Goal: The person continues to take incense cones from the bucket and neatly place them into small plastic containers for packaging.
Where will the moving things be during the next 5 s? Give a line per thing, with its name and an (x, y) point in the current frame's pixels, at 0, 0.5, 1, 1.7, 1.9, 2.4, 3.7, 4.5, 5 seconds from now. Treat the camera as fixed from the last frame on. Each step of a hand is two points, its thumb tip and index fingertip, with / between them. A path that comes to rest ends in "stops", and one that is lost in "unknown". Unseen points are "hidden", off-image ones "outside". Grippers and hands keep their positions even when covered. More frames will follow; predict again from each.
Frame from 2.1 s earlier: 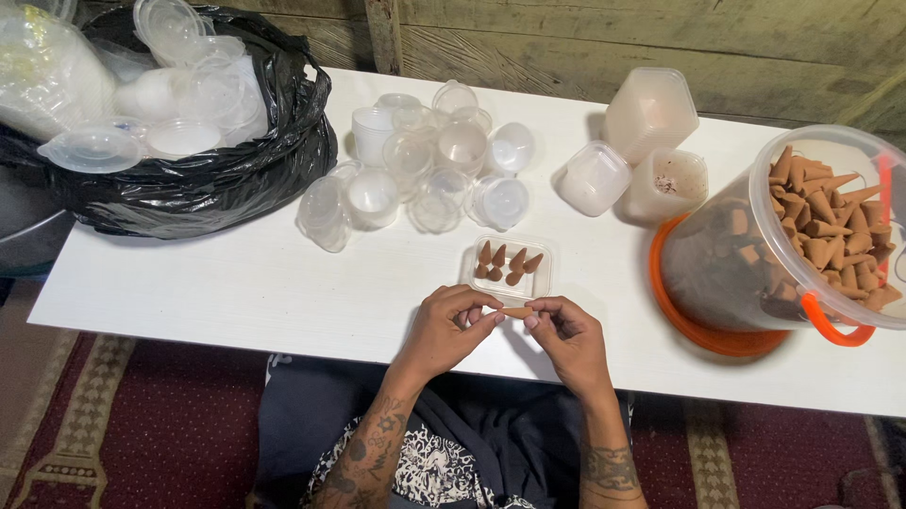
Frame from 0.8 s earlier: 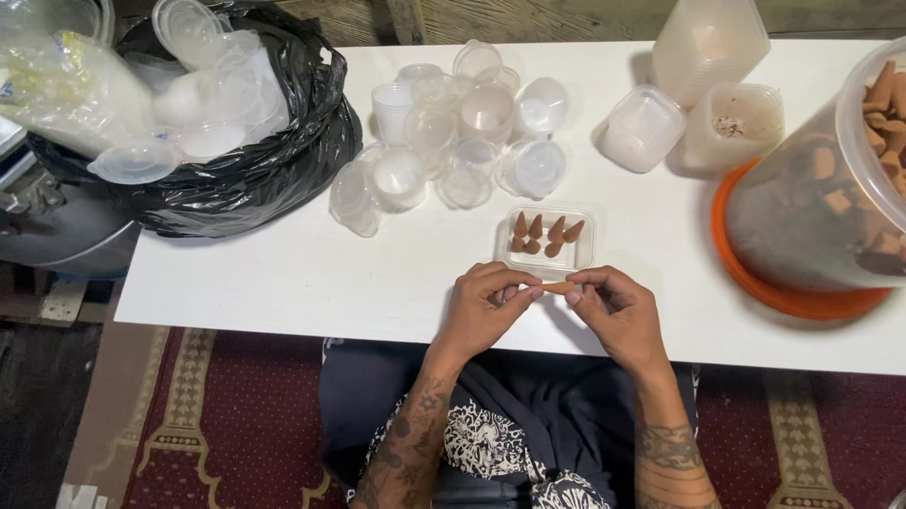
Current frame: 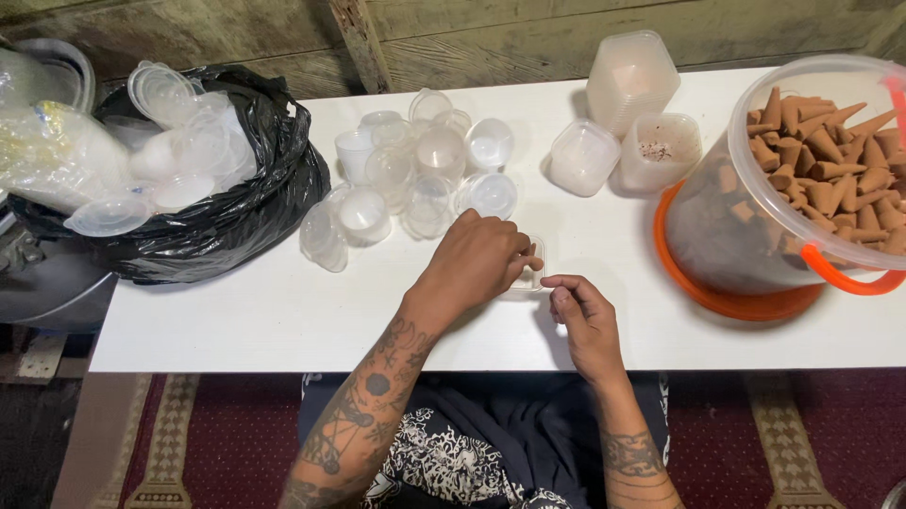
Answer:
brown incense cone: (534, 263) hidden hidden (538, 271) (541, 270) (531, 289) stops
left hand: (526, 263)/(523, 261) (527, 267)/(530, 263) (536, 269)/(533, 257) (535, 277)/(538, 266) (541, 278)/(541, 272) (525, 266)/(520, 262) (525, 276)/(513, 278) (497, 282)/(497, 277) (496, 273)/(491, 268)
right hand: (560, 289)/(544, 285) (557, 290)/(542, 285) (557, 289)/(542, 285) (558, 294)/(550, 279) (557, 295)/(551, 279) (554, 294)/(550, 279) (522, 310)/(541, 239) stops

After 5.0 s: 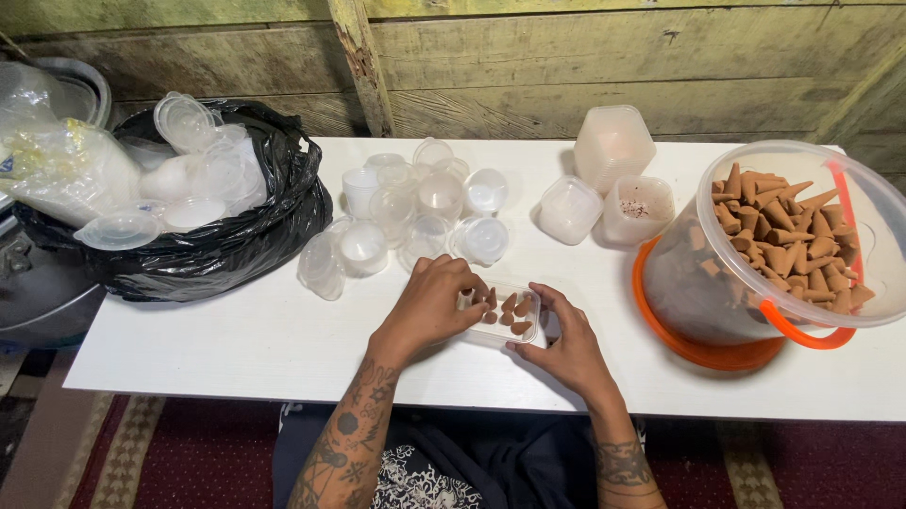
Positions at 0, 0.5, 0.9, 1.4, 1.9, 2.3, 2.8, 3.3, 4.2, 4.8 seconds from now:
left hand: (487, 309)/(482, 304) (487, 317)/(483, 308) (490, 319)/(489, 313) (478, 307)/(475, 291) (488, 354)/(472, 282) (485, 353)/(472, 283) stops
right hand: (511, 346)/(529, 282) (511, 347)/(531, 283) (513, 349)/(531, 284) (512, 350)/(532, 285) (513, 346)/(531, 279) (523, 331)/(532, 299) (523, 327)/(527, 306) (528, 326)/(530, 313) (532, 321)/(532, 311) (529, 338)/(529, 324)

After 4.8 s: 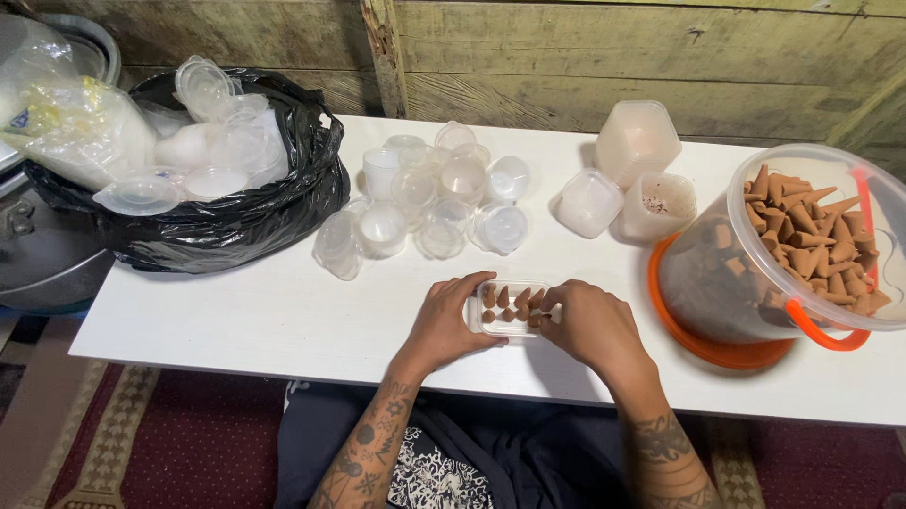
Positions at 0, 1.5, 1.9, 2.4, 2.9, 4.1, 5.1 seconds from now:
right hand: (545, 327)/(545, 314) (561, 301)/(555, 279) (551, 310)/(553, 280) (553, 309)/(553, 288) (553, 310)/(553, 288) (524, 322)/(527, 316) (538, 323)/(533, 313)

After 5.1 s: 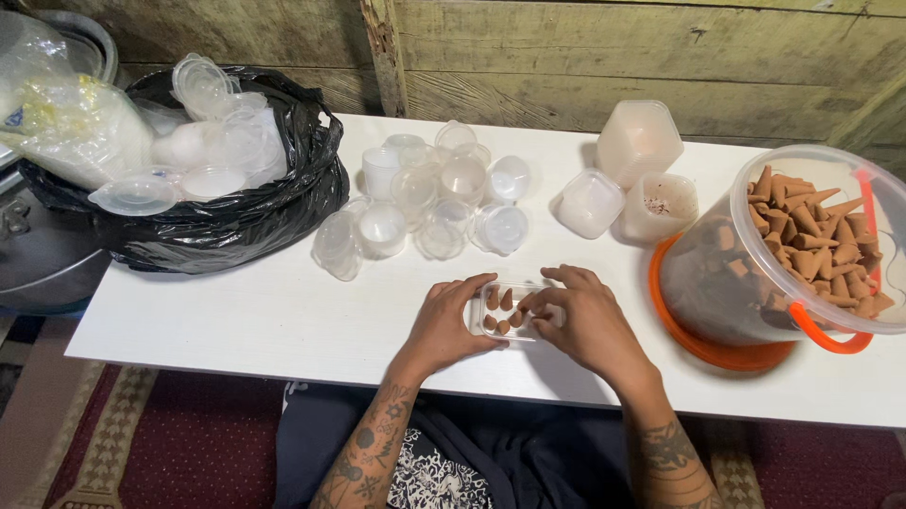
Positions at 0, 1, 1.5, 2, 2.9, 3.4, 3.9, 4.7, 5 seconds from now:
left hand: (508, 347)/(495, 277) (505, 346)/(495, 274) (505, 346)/(495, 275) (507, 345)/(494, 275) (505, 344)/(494, 275) (507, 347)/(496, 276) (503, 348)/(496, 276) (504, 356)/(498, 274) (507, 299)/(490, 264)
right hand: (538, 324)/(533, 314) (500, 328)/(503, 316) (506, 312)/(509, 307) (502, 307)/(512, 301) (525, 314)/(532, 311) (522, 317)/(530, 322) (526, 321)/(530, 320) (505, 347)/(531, 298) (683, 289)/(705, 256)

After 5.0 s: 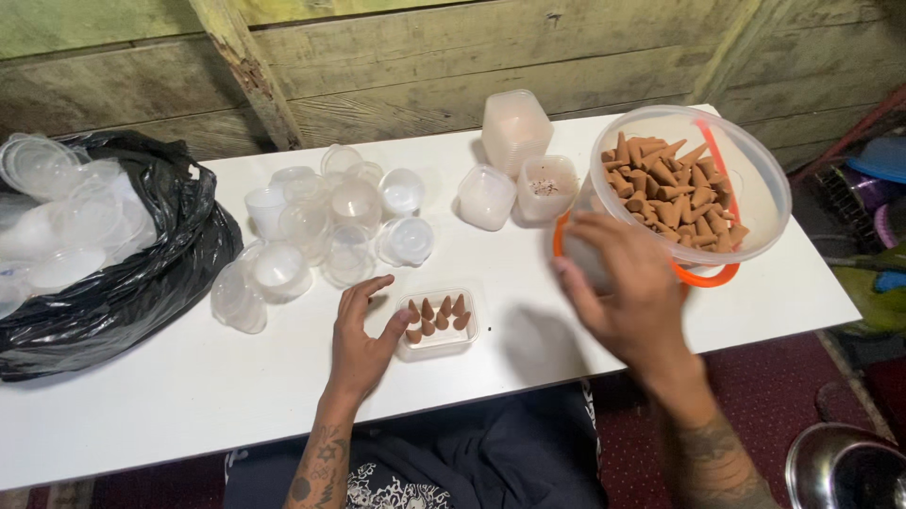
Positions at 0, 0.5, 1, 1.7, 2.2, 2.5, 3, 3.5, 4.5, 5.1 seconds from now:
small clear rectangular plastic container: (436, 322) (436, 322) (436, 322) (436, 322) (406, 334) (404, 333) (408, 337) (405, 337) (423, 335) (426, 334)
brown incense cone: hidden hidden hidden (436, 325) (409, 342) (404, 340) (423, 350) (416, 347) (406, 354) (406, 354)
left hand: (411, 311)/(391, 280) (663, 203)/(663, 184) (672, 194)/(671, 192) (426, 341)/(376, 274) (432, 371)/(387, 288) (435, 371)/(396, 289) (430, 365)/(402, 297) (429, 367)/(401, 299) (435, 366)/(402, 300) (422, 363)/(403, 295)
right hand: (557, 265)/(567, 230) (714, 174)/(696, 166) (690, 199)/(693, 205) (448, 317)/(447, 312) (420, 338)/(427, 338) (417, 339)/(420, 336) (432, 344)/(437, 339) (423, 341)/(427, 339) (479, 303)/(470, 291) (468, 309)/(463, 304)

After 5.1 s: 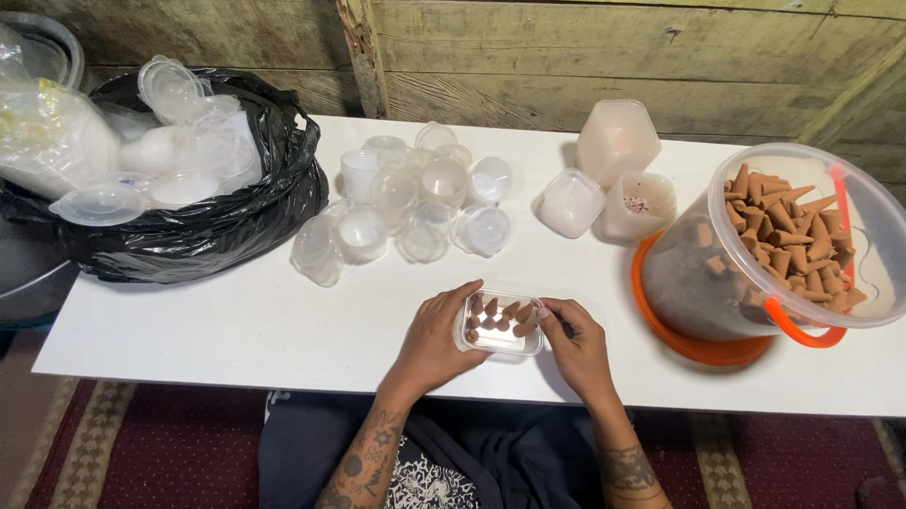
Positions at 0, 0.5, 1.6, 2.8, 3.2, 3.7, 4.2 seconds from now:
brown incense cone: hidden hidden hidden (491, 280) (473, 316) (476, 321) (476, 330)
left hand: (485, 352)/(481, 282) (494, 358)/(483, 286) (752, 203)/(749, 191) (475, 279)/(478, 281) (459, 324)/(456, 315) (468, 327)/(466, 319) (472, 333)/(467, 327)
right hand: (541, 310)/(534, 304) (542, 307)/(534, 302) (792, 237)/(794, 227) (762, 251)/(761, 267) (526, 348)/(563, 290) (495, 357)/(515, 285) (493, 352)/(513, 280)

